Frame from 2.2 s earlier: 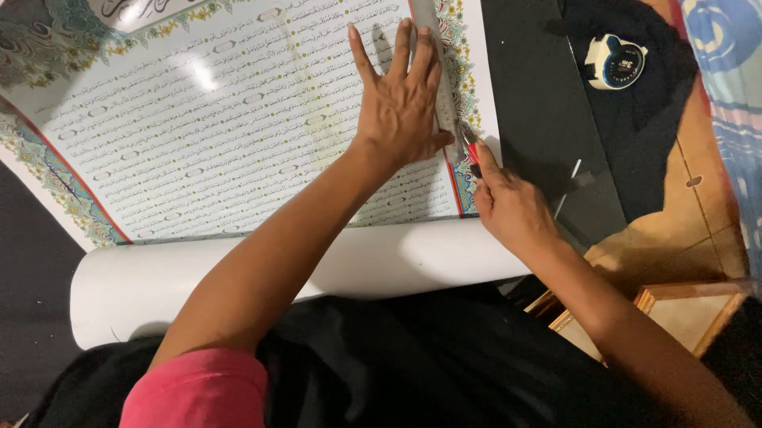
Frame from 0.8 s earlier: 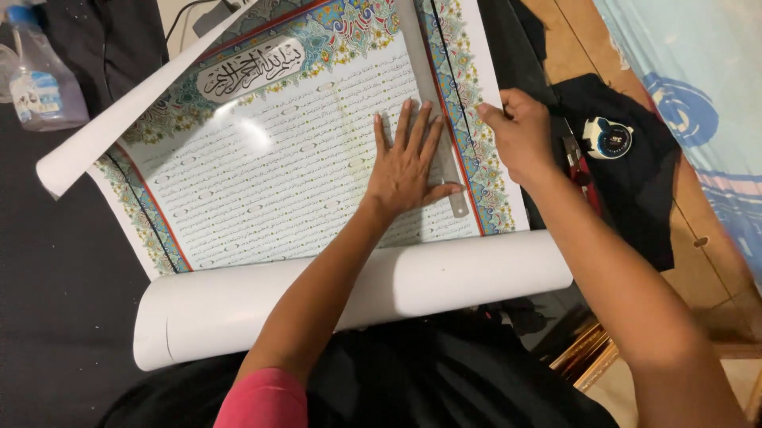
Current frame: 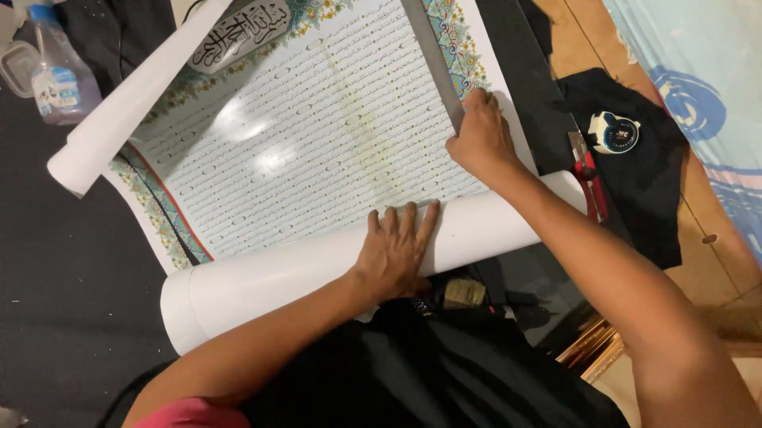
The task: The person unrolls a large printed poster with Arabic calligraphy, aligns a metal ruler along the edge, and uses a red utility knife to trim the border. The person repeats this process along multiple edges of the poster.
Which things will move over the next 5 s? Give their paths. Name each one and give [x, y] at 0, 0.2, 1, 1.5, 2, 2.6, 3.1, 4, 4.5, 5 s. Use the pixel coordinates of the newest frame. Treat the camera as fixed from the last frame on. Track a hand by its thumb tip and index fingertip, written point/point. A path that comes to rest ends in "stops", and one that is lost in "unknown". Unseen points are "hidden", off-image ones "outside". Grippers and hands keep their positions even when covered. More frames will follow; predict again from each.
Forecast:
Arabic calligraphy poster: [319, 155] [309, 154] [295, 150] [290, 149] [293, 181] [283, 163] [305, 175] [318, 197] [326, 180] [326, 180]
metal ruler: [436, 59] [447, 86] [478, 109] [484, 190] [526, 125] [481, 75] [470, 154] [482, 194] [484, 176] [471, 157]
left hand: [428, 289]/[435, 202] [421, 290]/[425, 221] [413, 274]/[401, 209] [439, 193]/[402, 78] [420, 206]/[387, 110] [437, 138]/[408, 64] [441, 90]/[394, 24] [466, 144]/[437, 73] [469, 151]/[440, 68] [446, 100]/[428, 27]
right hand: [453, 137]/[467, 108] [461, 142]/[473, 108] [525, 194]/[531, 167] [545, 254]/[556, 242] [643, 165]/[662, 174] [470, 166]/[492, 167] [487, 251]/[502, 242] [514, 265]/[512, 290] [486, 271]/[505, 259] [486, 265]/[495, 236]

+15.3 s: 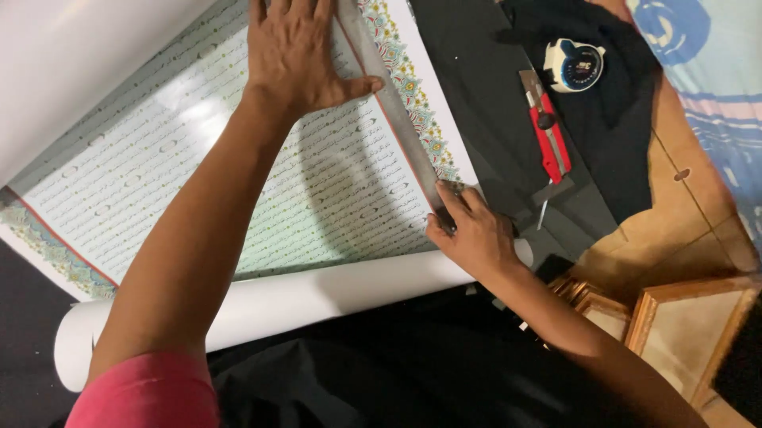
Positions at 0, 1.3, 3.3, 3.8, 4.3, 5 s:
metal ruler: [393, 107] [363, 112] stops
red utility knife: [545, 126] [372, 17] [402, 108] [406, 112] [419, 142] [427, 157]
right hand: [434, 218]/[439, 184] [384, 39]/outside [423, 134]/[400, 85] [412, 146]/[405, 92] [423, 179]/[419, 125] [432, 195]/[427, 143]

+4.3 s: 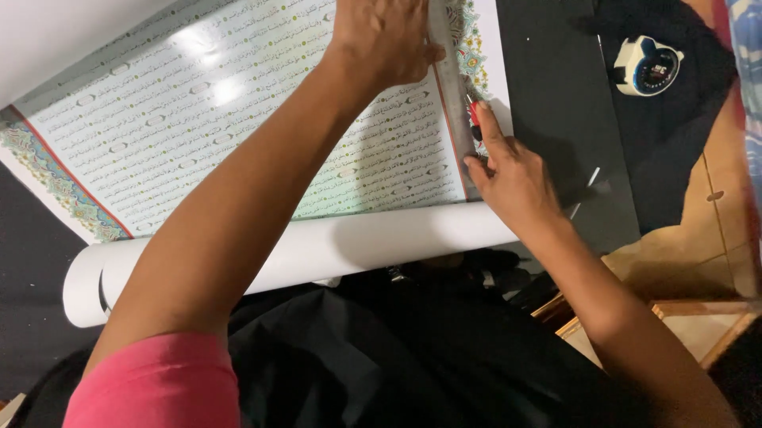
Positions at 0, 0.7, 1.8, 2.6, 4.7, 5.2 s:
Arabic calligraphy poster: [250, 113] [250, 113] [250, 113] [250, 113] [211, 20] [186, 73]
metal ruler: [452, 89] [452, 89] [452, 89] [452, 89] [430, 125] [486, 94]
red utility knife: [477, 125] [481, 142] [488, 178] [523, 203] [570, 169] [570, 169]
left hand: [448, 49]/[421, 6] [462, 131]/[451, 24] [473, 175]/[457, 86] [470, 176]/[454, 85] unknown
right hand: [469, 164]/[481, 107] [474, 182]/[484, 127] [481, 211]/[492, 169] [525, 221]/[529, 193] [471, 205]/[491, 202] [483, 192]/[505, 202]

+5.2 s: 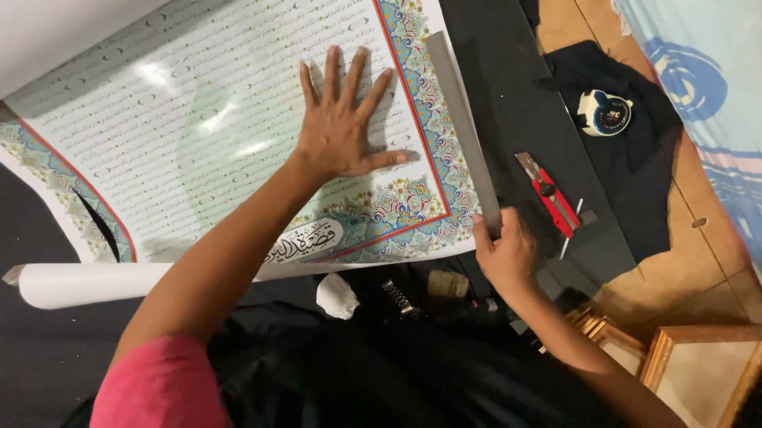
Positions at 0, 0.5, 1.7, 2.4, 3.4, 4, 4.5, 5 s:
Arabic calligraphy poster: [232, 131] [263, 123] [294, 160] stops
metal ruler: [464, 133] [448, 125] [451, 157] [457, 142] stops
red utility knife: [548, 195] [548, 195] [468, 254] [478, 253] stops
left hand: [410, 161]/[390, 67] [456, 149]/[438, 66] [455, 158]/[427, 80] [455, 145]/[429, 73] [456, 150]/[429, 68] [455, 146]/[423, 48] [460, 143]/[432, 54] [460, 143]/[434, 55]
right hand: [476, 220]/[498, 230] [464, 215]/[482, 194] [462, 256]/[473, 222] [473, 240]/[473, 222] stops

